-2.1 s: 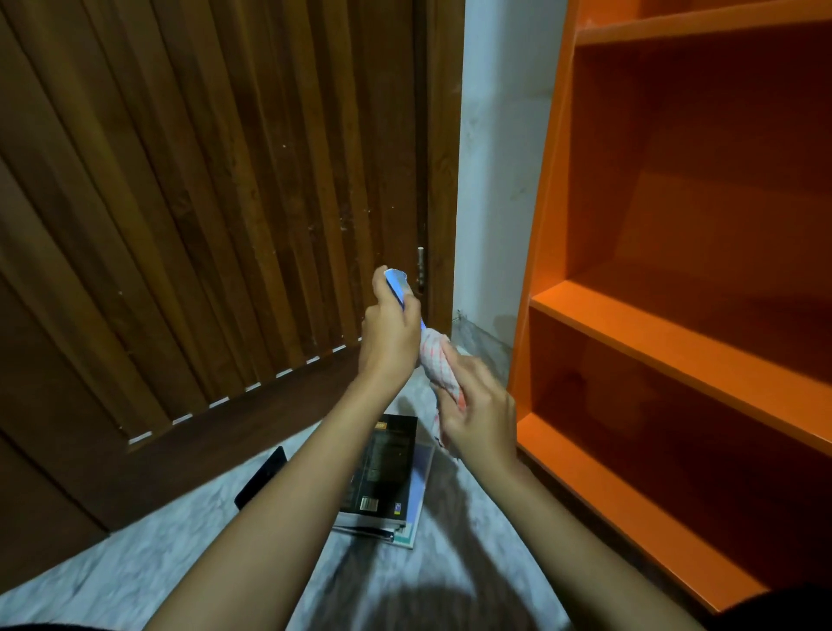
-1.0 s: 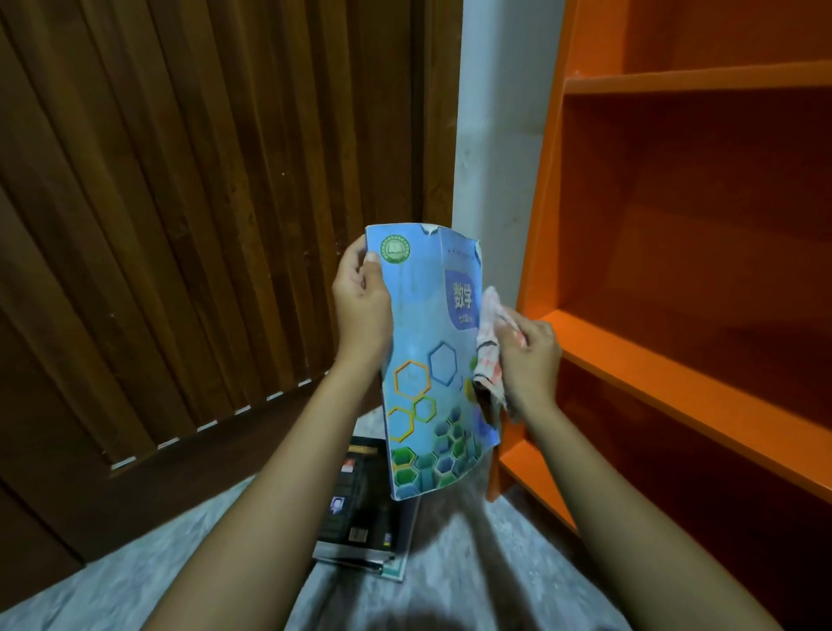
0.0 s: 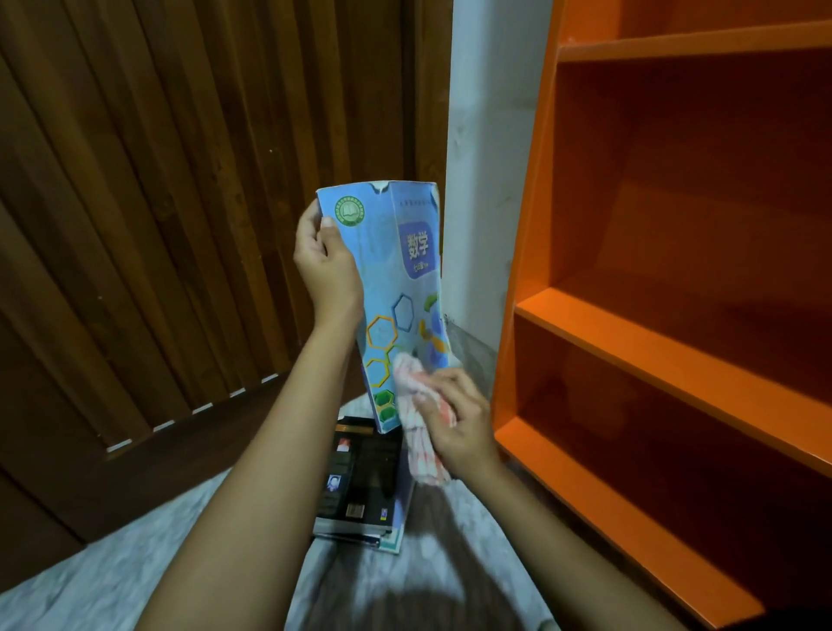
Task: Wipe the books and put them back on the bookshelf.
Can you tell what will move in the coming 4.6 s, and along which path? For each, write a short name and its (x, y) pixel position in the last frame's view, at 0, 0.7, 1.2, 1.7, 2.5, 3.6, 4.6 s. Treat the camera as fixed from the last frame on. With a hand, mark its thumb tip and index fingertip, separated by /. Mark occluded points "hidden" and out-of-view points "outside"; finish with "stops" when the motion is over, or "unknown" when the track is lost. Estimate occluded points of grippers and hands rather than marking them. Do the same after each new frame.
blue math textbook: (393, 302) (448, 278) (550, 230) (558, 220) (561, 220) (573, 213) (573, 213)
white and red checked cloth: (421, 416) (522, 330) (601, 263) (592, 248) (588, 253) (524, 288) (387, 493)
left hand: (325, 221)/(326, 205) (400, 161)/(411, 146) (500, 147)/(498, 118) (537, 146)/(523, 108) (543, 149)/(529, 111) (474, 188)/(479, 163) (338, 470)/(328, 465)
right hand: (420, 390)/(416, 374) (517, 294)/(530, 250) (607, 225)/(625, 187) (599, 217)/(615, 186) (604, 213)/(617, 186) (527, 254)/(532, 221) (385, 461)/(383, 453)

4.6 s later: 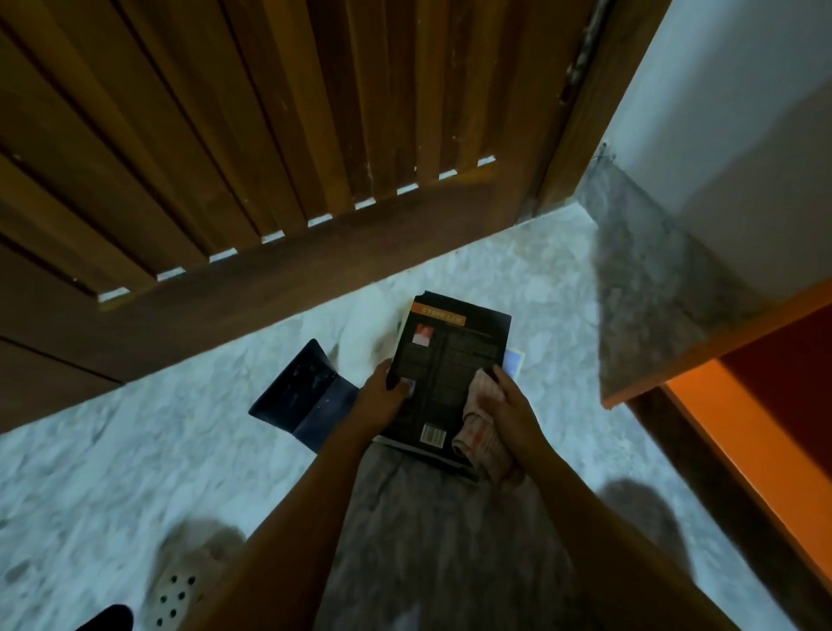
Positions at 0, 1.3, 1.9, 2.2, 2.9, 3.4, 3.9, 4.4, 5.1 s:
white and red checked cloth: (481, 427) (740, 266) hidden hidden outside outside outside outside hidden
left hand: (413, 377)/(399, 361) (377, 64)/outside unknown
right hand: (484, 383)/(480, 367) (779, 106)/outside unknown

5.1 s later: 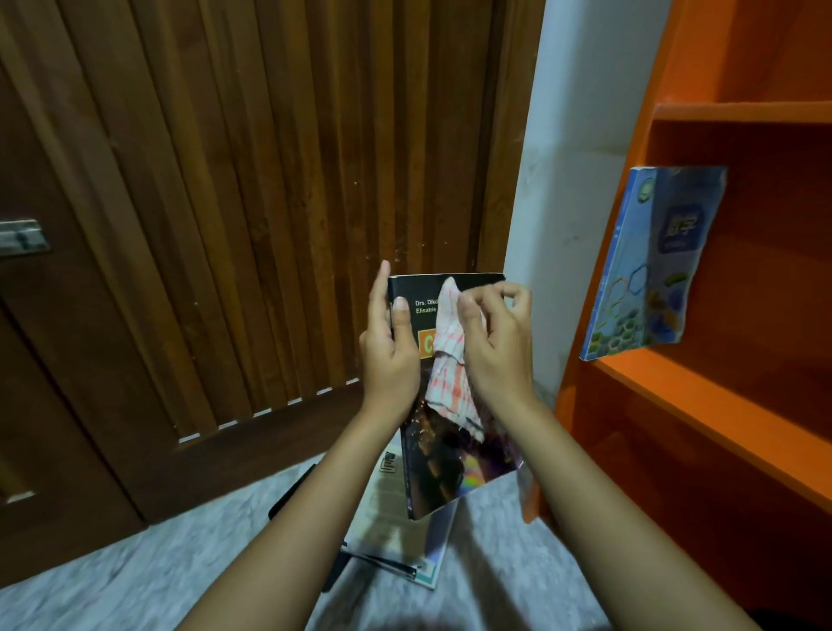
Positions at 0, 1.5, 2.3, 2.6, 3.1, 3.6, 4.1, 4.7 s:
white and red checked cloth: (451, 362) (444, 426) (646, 371) (695, 343) (687, 312) (658, 325) (689, 325) (537, 322)
black Cyber Law book: (451, 393) (426, 313) (599, 323) (667, 299) (656, 275) (644, 279) (657, 272) (655, 272)
left hand: (402, 299)/(384, 259) (353, 257)/(338, 236) (563, 227)/(559, 186) (675, 225)/(652, 171) (666, 234)/(631, 177) (650, 238)/(630, 180) (648, 238)/(625, 175) (478, 270)/(477, 255)
right hand: (465, 296)/(460, 299) (443, 378)/(442, 373) (667, 305)/(679, 271) (732, 291)/(748, 261) (725, 258)/(734, 242) (682, 278)/(693, 258) (714, 269)/(718, 254) (536, 266)/(533, 255)

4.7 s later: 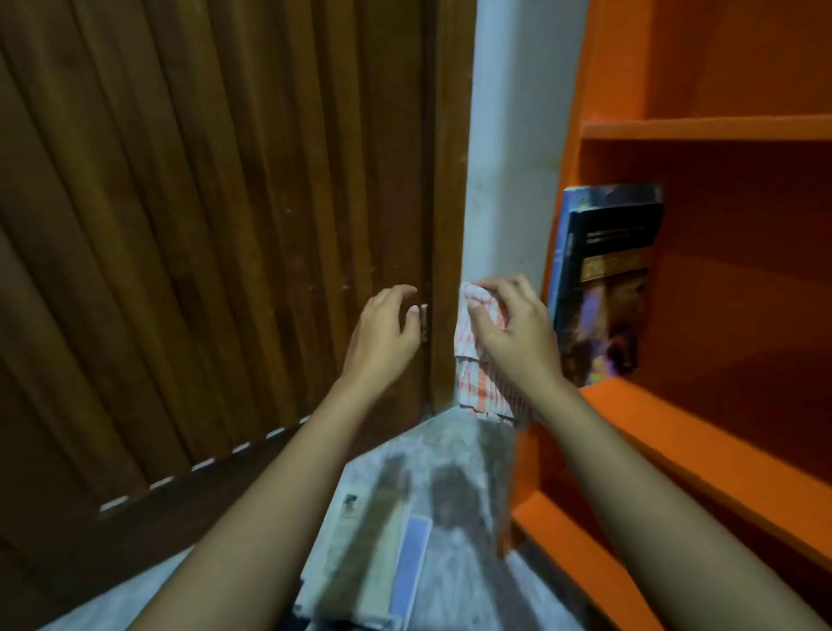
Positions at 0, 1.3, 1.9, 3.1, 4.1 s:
white and red checked cloth: (481, 358) (369, 623) (364, 625) (404, 428) (400, 404)
cream Kompilasi Hukum Telematika book: (355, 549) (356, 539) (345, 539) (366, 420) (352, 386)
left hand: (415, 303)/(415, 285) (333, 558)/(330, 546) (321, 532)/(313, 519) (345, 428)/(331, 388) (330, 397)/(310, 358)
right hand: (475, 296)/(472, 283) (369, 571)/(382, 558) (362, 574)/(374, 557) (407, 408)/(408, 391) (401, 394)/(396, 374)

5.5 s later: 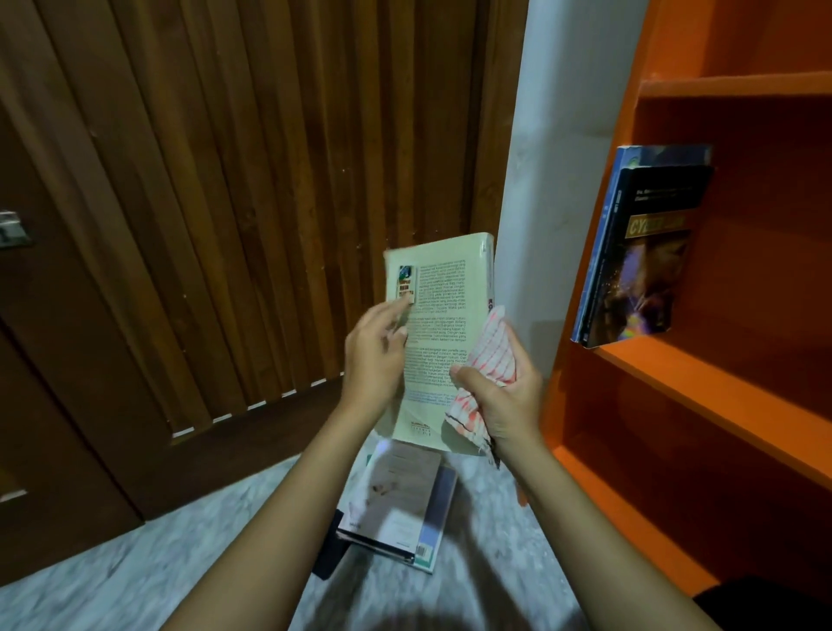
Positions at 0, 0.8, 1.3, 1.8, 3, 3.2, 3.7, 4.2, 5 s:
white and red checked cloth: (481, 384) (440, 392) (421, 326) (471, 358) (652, 334) (707, 310) (696, 290) (684, 302) (692, 244)
cream Kompilasi Hukum Telematika book: (439, 341) (429, 329) (452, 380) (421, 354) (574, 319) (647, 290) (658, 267) (656, 269) (649, 278)
left hand: (408, 326)/(405, 290) (403, 301)/(346, 270) (402, 295)/(377, 249) (370, 282)/(344, 249) (550, 219)/(542, 172) (623, 199)/(616, 153) (671, 214)/(636, 160) (672, 221)/(634, 157) (624, 191)/(604, 163)
right hand: (452, 371)/(487, 320) (417, 397)/(433, 336) (425, 291)/(428, 262) (481, 320)/(479, 301) (641, 269)/(636, 248) (705, 247)/(706, 224) (709, 240)/(718, 226) (704, 256)/(714, 240) (701, 194)/(706, 169)

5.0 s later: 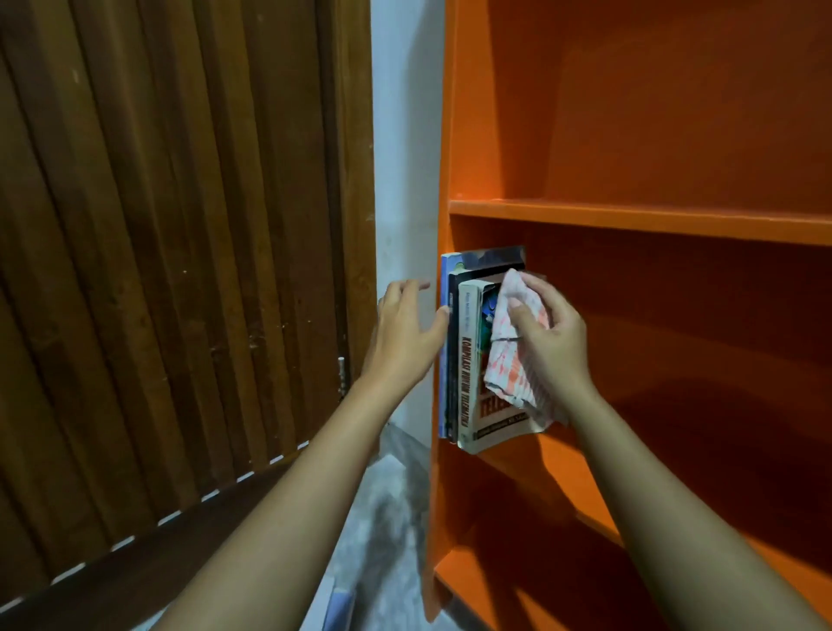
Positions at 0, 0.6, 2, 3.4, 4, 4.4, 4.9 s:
white and red checked cloth: (514, 345) (322, 561) outside (257, 523) (332, 528) (345, 540) (317, 543)
white paperback book: (318, 605) (318, 605) (238, 604) (27, 610) outside (61, 604) (73, 589)
left hand: (447, 299)/(429, 271) (253, 520)/(252, 514) (220, 618)/(228, 594) (197, 475)/(191, 438) (156, 476)/(149, 439) (167, 469)/(155, 429) (239, 458)/(203, 405)
right hand: (511, 300)/(513, 277) (306, 523)/(307, 503) (301, 619)/(305, 609) (255, 484)/(242, 460) (339, 470)/(343, 447) (302, 502)/(331, 452) (290, 502)/(316, 441)

